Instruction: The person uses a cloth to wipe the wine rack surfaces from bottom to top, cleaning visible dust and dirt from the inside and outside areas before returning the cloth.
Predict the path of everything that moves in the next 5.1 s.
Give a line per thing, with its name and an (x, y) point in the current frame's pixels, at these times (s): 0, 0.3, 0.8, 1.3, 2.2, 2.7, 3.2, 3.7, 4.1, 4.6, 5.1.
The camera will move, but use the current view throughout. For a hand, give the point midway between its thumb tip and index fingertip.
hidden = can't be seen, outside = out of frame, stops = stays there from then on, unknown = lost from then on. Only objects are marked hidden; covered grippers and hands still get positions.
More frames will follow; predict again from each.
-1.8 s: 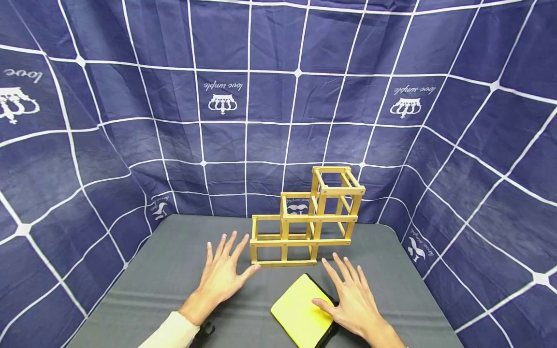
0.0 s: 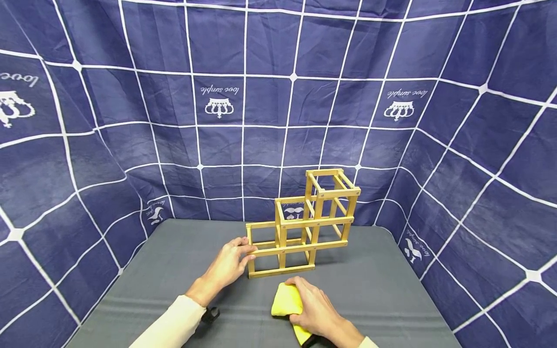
yellow cleaning cloth: (293, 309) (286, 298) (286, 302) (284, 300) (264, 288) (295, 282) (297, 279) (255, 283) (288, 281) (313, 278) (263, 273)
right hand: (284, 306) (274, 299) (272, 306) (276, 302) (254, 288) (291, 282) (296, 279) (253, 285) (287, 280) (310, 278) (260, 274)

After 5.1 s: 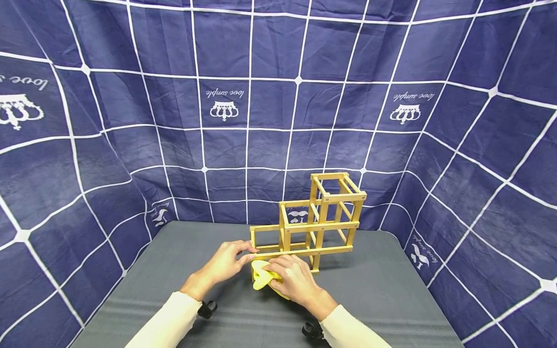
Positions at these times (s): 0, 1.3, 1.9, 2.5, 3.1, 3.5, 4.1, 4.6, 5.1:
yellow cleaning cloth: (267, 277) (269, 277) (293, 280) (293, 273) (322, 268) (320, 276) (316, 273) (291, 268) (256, 273)
right hand: (264, 278) (267, 279) (292, 279) (291, 274) (323, 272) (321, 280) (314, 273) (289, 269) (254, 273)

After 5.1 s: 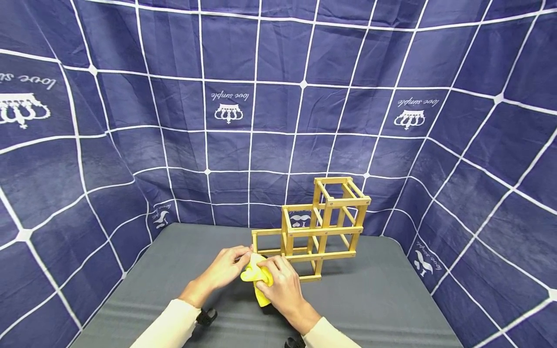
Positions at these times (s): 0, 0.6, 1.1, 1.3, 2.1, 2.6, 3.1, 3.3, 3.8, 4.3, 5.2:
yellow cleaning cloth: (259, 276) (286, 272) (321, 269) (337, 267) (368, 261) (321, 260) (294, 251) (293, 256) (292, 253) (303, 252) (329, 260)
right hand: (256, 276) (283, 274) (320, 270) (336, 267) (367, 262) (322, 265) (291, 254) (291, 260) (290, 256) (302, 255) (330, 262)

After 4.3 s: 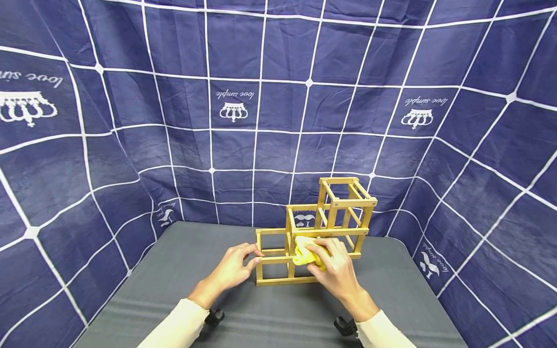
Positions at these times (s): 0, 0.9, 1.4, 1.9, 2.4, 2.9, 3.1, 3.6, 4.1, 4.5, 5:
yellow cleaning cloth: (307, 252) (334, 260) (336, 251) (356, 257) (364, 263) (366, 256) (364, 261) (342, 247) (296, 247) (300, 246) (349, 246)
right hand: (307, 256) (334, 263) (336, 255) (356, 259) (364, 265) (367, 256) (364, 262) (342, 246) (294, 244) (299, 244) (350, 245)

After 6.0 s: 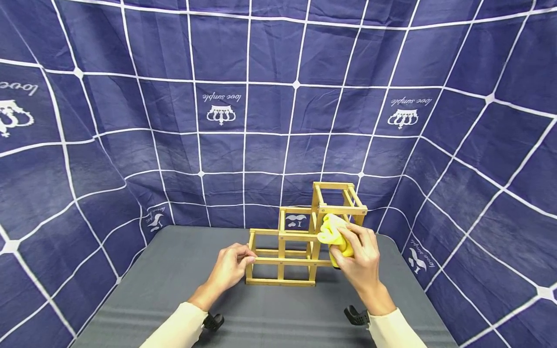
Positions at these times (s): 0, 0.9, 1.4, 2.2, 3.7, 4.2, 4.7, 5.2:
yellow cleaning cloth: (334, 237) (322, 235) (334, 230) (359, 241) (331, 240) (335, 208) (352, 211) (336, 209)
right hand: (336, 238) (320, 233) (335, 231) (357, 240) (333, 235) (330, 209) (351, 210) (334, 208)

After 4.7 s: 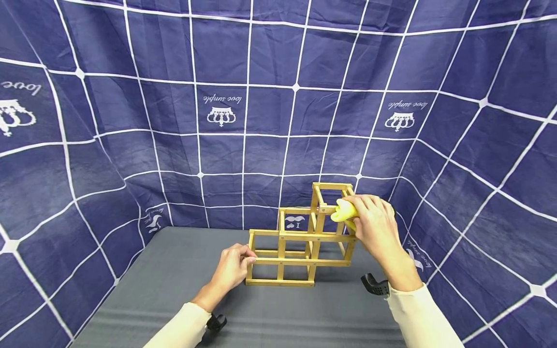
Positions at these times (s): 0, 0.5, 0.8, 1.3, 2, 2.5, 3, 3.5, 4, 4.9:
stepped wooden wine rack: (310, 238) (307, 236) (307, 237) (307, 237) (303, 239) (298, 239) (298, 240) (293, 239) stops
yellow cleaning cloth: (352, 212) (336, 209) (340, 211) (372, 234) (378, 254) (367, 260) (362, 265) (358, 266) (347, 266) (283, 282)
left hand: (250, 263) (250, 264) (250, 264) (272, 242) (266, 232) (291, 248) (327, 258) (299, 263) (271, 254) (271, 253)
right hand: (350, 210) (333, 209) (342, 207) (379, 229) (384, 250) (372, 256) (367, 260) (360, 261) (350, 260) (279, 275)

